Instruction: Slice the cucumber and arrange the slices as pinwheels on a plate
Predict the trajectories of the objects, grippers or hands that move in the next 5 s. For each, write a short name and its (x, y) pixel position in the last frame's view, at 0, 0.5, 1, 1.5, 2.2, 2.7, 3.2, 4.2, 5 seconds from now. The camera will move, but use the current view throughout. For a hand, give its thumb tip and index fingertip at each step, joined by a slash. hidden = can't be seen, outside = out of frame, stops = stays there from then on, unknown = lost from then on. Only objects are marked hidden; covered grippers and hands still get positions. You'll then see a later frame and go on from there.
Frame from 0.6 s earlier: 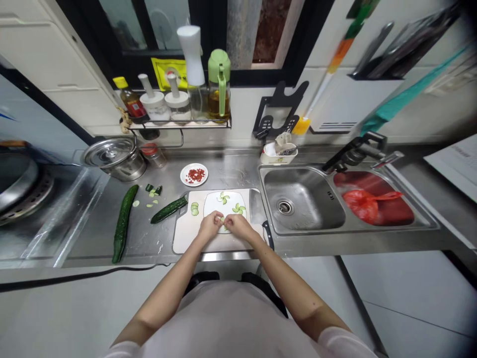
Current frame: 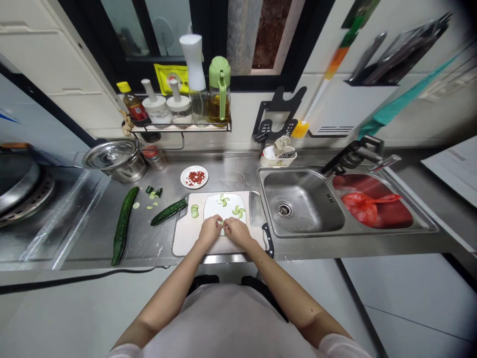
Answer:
thin cucumber slice: hidden hidden hidden hidden hidden hidden hidden (200, 209) (217, 202)
left hand: (219, 225)/(222, 221) (220, 225)/(222, 221) (220, 225)/(223, 221) (220, 225)/(222, 221) (220, 225)/(224, 221) (220, 225)/(223, 221) (200, 221)/(202, 216) (202, 209)/(198, 208) (216, 199)/(215, 195)
right hand: (227, 226)/(225, 227) (227, 227)/(224, 227) (226, 229)/(225, 230) (226, 229)/(225, 230) (227, 229)/(225, 229) (226, 229)/(224, 229) (234, 223)/(230, 221) (236, 217)/(231, 215) (222, 203)/(219, 204)

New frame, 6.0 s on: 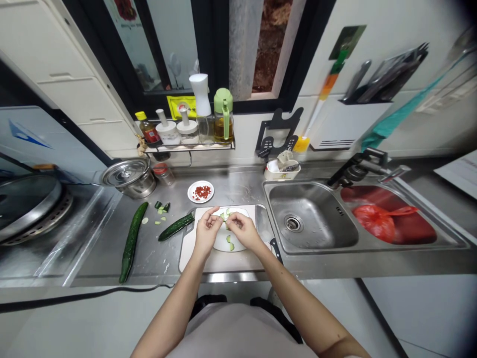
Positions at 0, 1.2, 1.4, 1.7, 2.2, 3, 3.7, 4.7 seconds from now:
thin cucumber slice: (224, 218) (228, 240) stops
left hand: (223, 217)/(219, 208) (226, 242)/(226, 240) stops
right hand: (226, 220)/(228, 224) (230, 240)/(231, 240) stops

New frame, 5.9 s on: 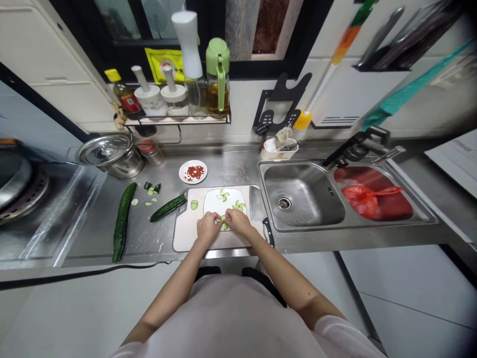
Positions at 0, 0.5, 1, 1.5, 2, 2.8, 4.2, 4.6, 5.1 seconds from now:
left hand: (220, 220)/(220, 219) (220, 220)/(220, 219) (221, 219)/(223, 216) (221, 220)/(223, 217) (221, 219)/(222, 216) (223, 224)/(223, 226) (206, 217)/(205, 212) (194, 209)/(190, 205) (196, 206)/(192, 205)
right hand: (226, 219)/(226, 219) (226, 220)/(226, 219) (226, 219)/(227, 219) (226, 219)/(226, 219) (232, 215)/(231, 217) (226, 219)/(227, 219) (237, 209)/(236, 211) (238, 210)/(237, 213) (237, 213)/(237, 216)

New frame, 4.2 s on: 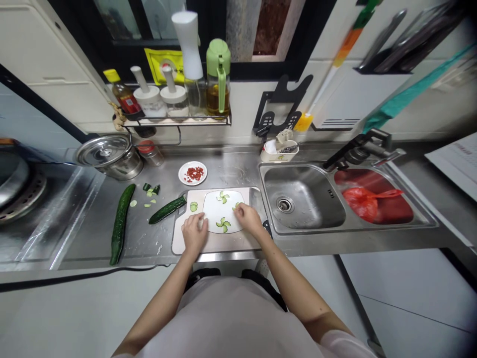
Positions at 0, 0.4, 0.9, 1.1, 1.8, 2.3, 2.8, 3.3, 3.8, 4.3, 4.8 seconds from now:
thin cucumber slice: (194, 207) (194, 207) (194, 206) (194, 206) (210, 207) (217, 200) (217, 201) (215, 203) (212, 205) (210, 211) (210, 210)
left hand: (206, 220)/(205, 215) (194, 211)/(189, 207) (195, 208)/(191, 207) (195, 208)/(191, 206) (210, 205)/(207, 198) (212, 195)/(213, 194) (216, 199)/(211, 188) (216, 201)/(209, 189) (213, 203)/(209, 194) (206, 208)/(208, 201) (208, 207)/(210, 201)
right hand: (237, 211)/(236, 213) (238, 213)/(237, 216) (237, 215)/(236, 219) (236, 216)/(236, 219) (226, 206)/(223, 203) (222, 199)/(219, 201) (221, 202)/(219, 204) (218, 205)/(218, 208) (215, 206)/(215, 210) (214, 211)/(211, 213) (214, 208)/(214, 209)

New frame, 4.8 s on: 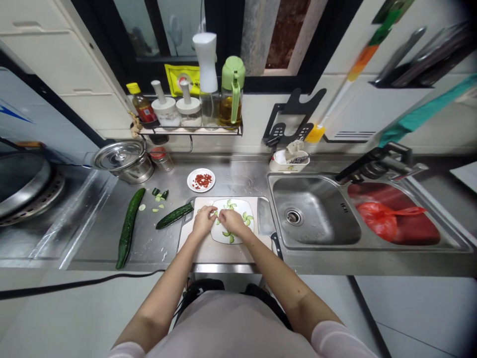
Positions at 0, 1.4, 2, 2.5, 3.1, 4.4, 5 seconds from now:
thin cucumber slice: hidden hidden hidden hidden (202, 213) (221, 214) (222, 214)
left hand: (214, 215)/(217, 210) (216, 215)/(217, 211) (216, 215)/(218, 212) (203, 213)/(203, 209) (201, 215)/(199, 210) (224, 216)/(219, 213) (221, 213)/(221, 217)
right hand: (220, 216)/(220, 218) (218, 222)/(220, 221) (219, 222)/(220, 221) (225, 218)/(224, 217) (240, 221)/(236, 220) (225, 214)/(224, 216) (224, 215)/(222, 215)

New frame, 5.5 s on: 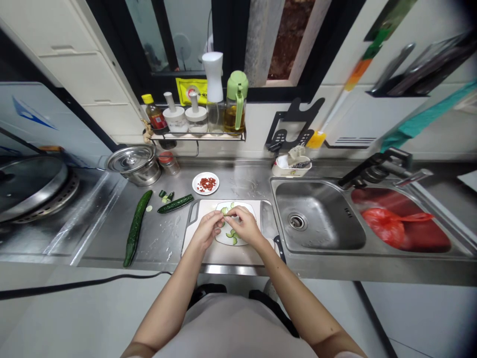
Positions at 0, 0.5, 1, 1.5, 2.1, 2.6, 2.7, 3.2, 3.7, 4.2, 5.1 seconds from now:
left hand: (226, 212)/(223, 216) (228, 212)/(223, 213) (226, 212)/(222, 213) (224, 213)/(219, 206) (220, 216)/(217, 213) (219, 219)/(220, 218) (219, 219)/(220, 218) (218, 219)/(220, 219) (216, 220)/(217, 217) (215, 220)/(215, 216) (211, 220)/(212, 217)

